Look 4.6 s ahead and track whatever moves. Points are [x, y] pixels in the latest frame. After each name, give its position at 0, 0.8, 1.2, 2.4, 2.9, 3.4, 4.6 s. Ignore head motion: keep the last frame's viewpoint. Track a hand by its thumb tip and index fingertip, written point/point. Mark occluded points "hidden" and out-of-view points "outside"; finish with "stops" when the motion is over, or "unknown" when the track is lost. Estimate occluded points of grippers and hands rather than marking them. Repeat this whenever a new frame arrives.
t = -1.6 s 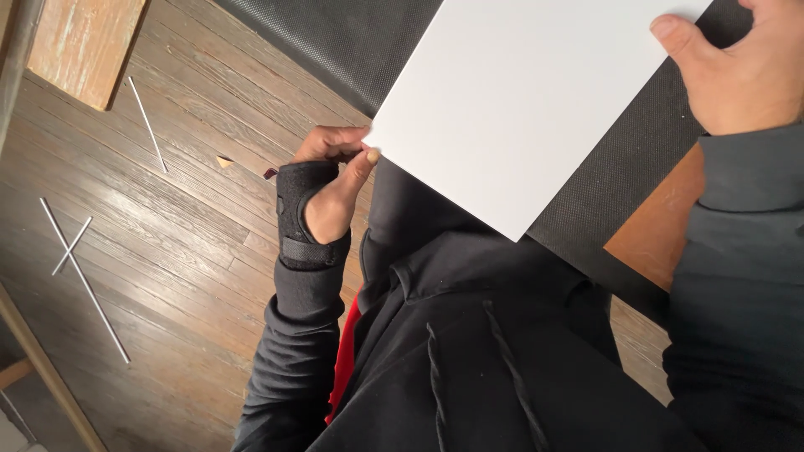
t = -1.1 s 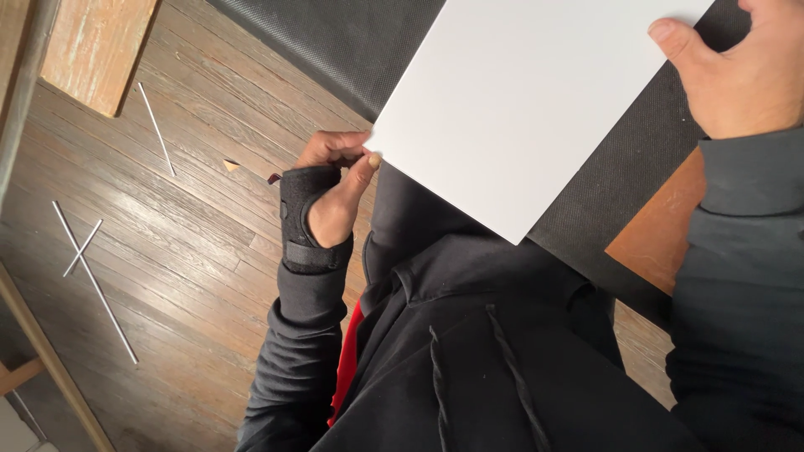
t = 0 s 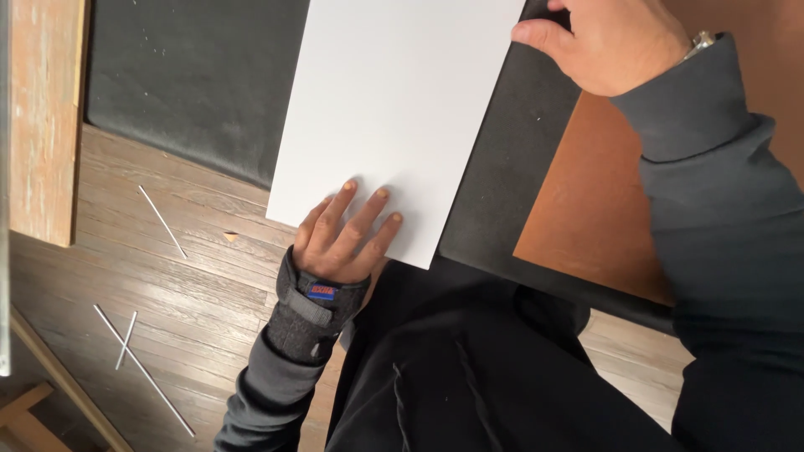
paper stack with yellow and pink print, white on the back: [396, 103] [378, 108] [377, 106] [369, 118] [350, 14] [327, 10] [358, 23]
left hand: [373, 229]/[396, 211] [369, 230]/[386, 216] [374, 228]/[382, 217] [385, 252]/[376, 237] [339, 159]/[346, 146] [332, 179]/[327, 133] [352, 166]/[359, 145]
right hand: [521, 28]/[533, 10] [507, 24]/outside [497, 75]/[481, 26] [476, 37]/outside [486, 7]/outside [460, 11]/outside outside

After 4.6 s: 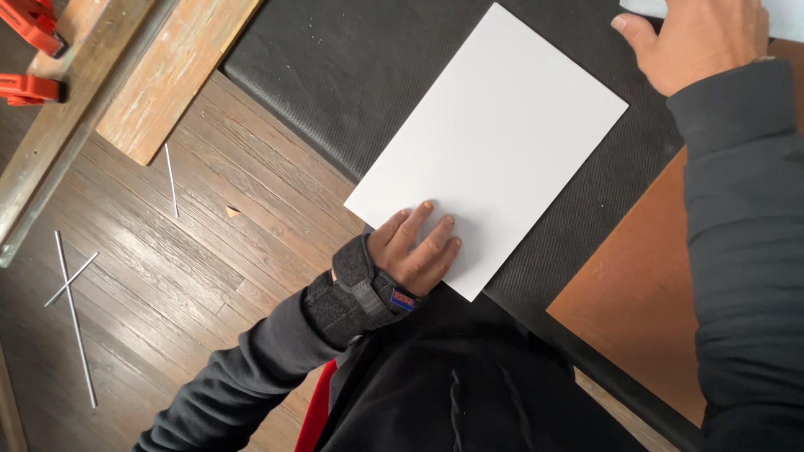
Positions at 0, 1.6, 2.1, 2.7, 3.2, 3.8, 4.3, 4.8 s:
paper stack with yellow and pink print, white on the back: [486, 151] [431, 129] [429, 133] [408, 135] [425, 117] [430, 121] stops
glossy white laminating sheet with green grid backing: [779, 18] hidden hidden [568, 45] [512, 104] [488, 110] stops
left hand: [442, 250]/[454, 236] [344, 210]/[348, 185] [347, 223]/[349, 195] [342, 220]/[347, 194] [345, 223]/[349, 195] [345, 216]/[358, 209] stops

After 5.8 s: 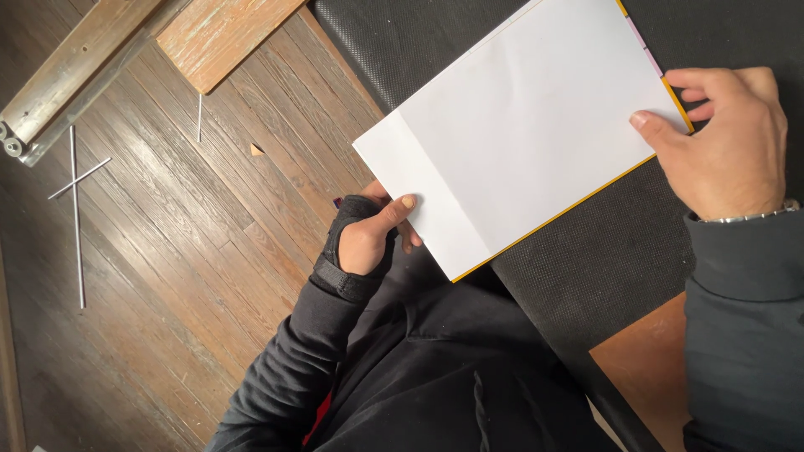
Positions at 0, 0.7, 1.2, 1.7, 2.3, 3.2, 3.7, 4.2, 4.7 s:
paper stack with yellow and pink print, white on the back: [528, 133] [528, 134] [622, 196] [642, 222] [647, 202] [633, 181] [612, 190] [609, 204] [606, 204]
left hand: [409, 196]/[419, 196] [413, 196]/[419, 198] [446, 252]/[465, 227] [529, 278]/[515, 268] [501, 290]/[518, 249] [478, 235]/[487, 189] [475, 235]/[484, 192] [472, 245]/[479, 210] [471, 244]/[481, 208]

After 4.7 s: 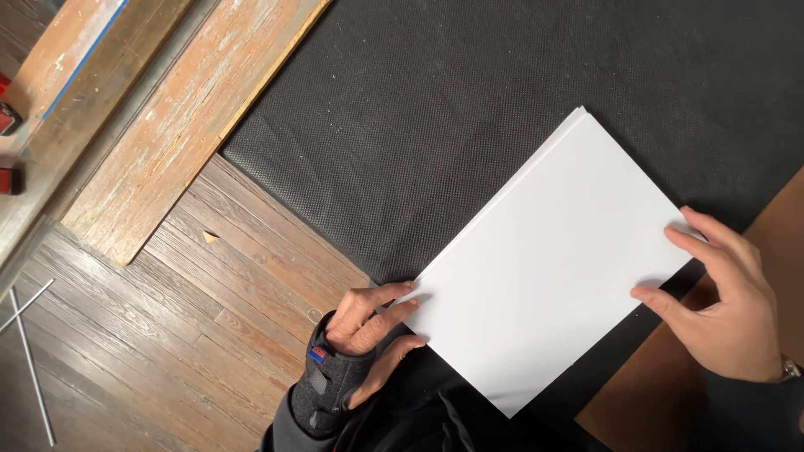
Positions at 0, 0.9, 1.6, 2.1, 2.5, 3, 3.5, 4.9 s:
paper stack with yellow and pink print, white on the back: [549, 264] [550, 268] [559, 275] [558, 274] [564, 266] [590, 261] [549, 274] [540, 313]
left hand: [418, 341]/[417, 306] [425, 348]/[412, 299] [418, 334]/[408, 298] [411, 332]/[407, 302] [392, 331]/[401, 308] [416, 320]/[412, 295] [400, 336]/[403, 317] [388, 345]/[397, 326]
right hand: [637, 294]/[671, 235] [641, 223]/[670, 162] [628, 113]/[615, 110] [622, 118]/[612, 118] [627, 114]/[619, 104] [603, 125]/[595, 110] [608, 127]/[603, 110] unknown

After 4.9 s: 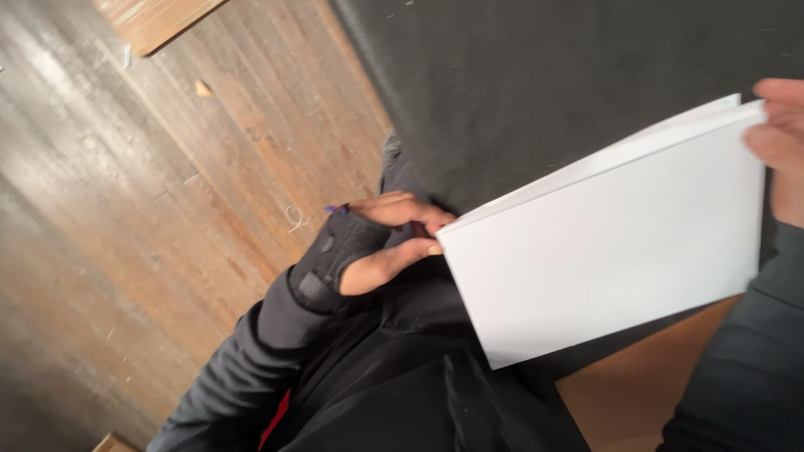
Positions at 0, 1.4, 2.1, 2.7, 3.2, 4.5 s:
paper stack with yellow and pink print, white on the back: [612, 241] [596, 238] [588, 238] [590, 229] stops
glossy white laminating sheet with green grid backing: [634, 142] [618, 141] [613, 137] hidden hidden hidden
left hand: [435, 245]/[450, 228] [435, 234]/[446, 213] [433, 235]/[447, 212] stops

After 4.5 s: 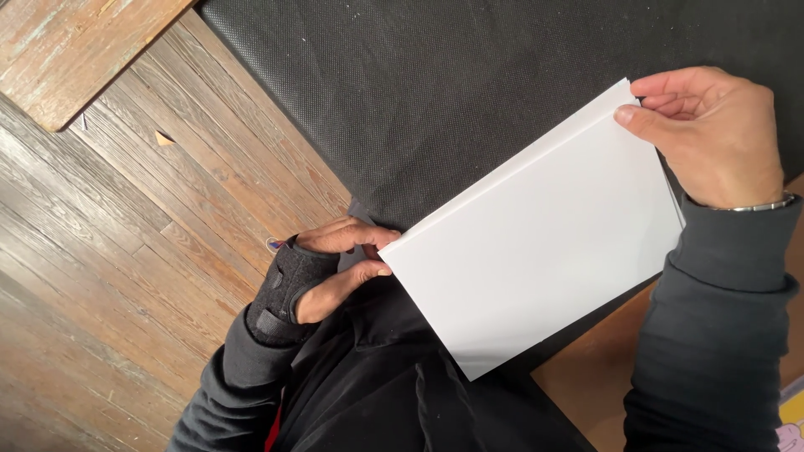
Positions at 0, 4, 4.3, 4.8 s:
paper stack with yellow and pink print, white on the back: [538, 239] [515, 228] [548, 212] [550, 207]
left hand: [386, 264]/[397, 239] [375, 265]/[387, 223] stops

